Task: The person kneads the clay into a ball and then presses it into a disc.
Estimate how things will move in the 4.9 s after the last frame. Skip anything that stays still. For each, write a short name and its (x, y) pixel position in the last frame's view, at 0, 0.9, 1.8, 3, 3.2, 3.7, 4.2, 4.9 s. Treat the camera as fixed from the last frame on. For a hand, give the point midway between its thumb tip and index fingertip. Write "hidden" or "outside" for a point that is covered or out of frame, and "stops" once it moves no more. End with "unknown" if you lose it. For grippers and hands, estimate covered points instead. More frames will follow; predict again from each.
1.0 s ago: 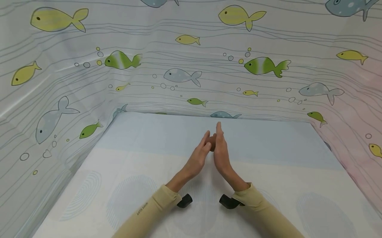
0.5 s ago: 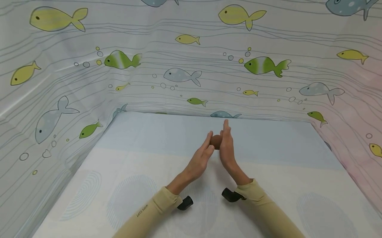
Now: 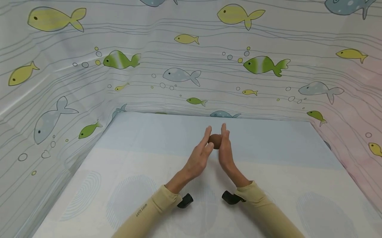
brown clay ball: (215, 141) (205, 143) (210, 142) (208, 144) (207, 143) (207, 144) (206, 151) (217, 175)
left hand: (208, 135) (199, 123) (203, 132) (204, 127) (203, 124) (206, 127) (202, 135) (190, 143)
right hand: (222, 127) (207, 140) (211, 129) (209, 134) (205, 136) (198, 143) (201, 150) (212, 172)

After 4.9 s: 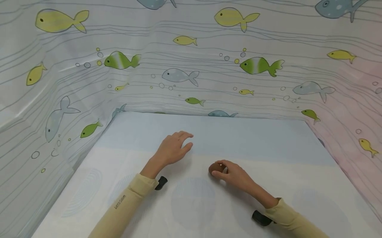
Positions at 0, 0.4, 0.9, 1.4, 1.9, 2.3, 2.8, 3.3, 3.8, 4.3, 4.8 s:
left hand: (189, 141) (188, 145) (187, 147) (188, 148) (185, 147) (185, 145) (184, 145) (182, 144) stops
right hand: (210, 169) (211, 171) (212, 168) (204, 151) (200, 157) (202, 160) (203, 160) (201, 159) (200, 160) (197, 159) (196, 157)

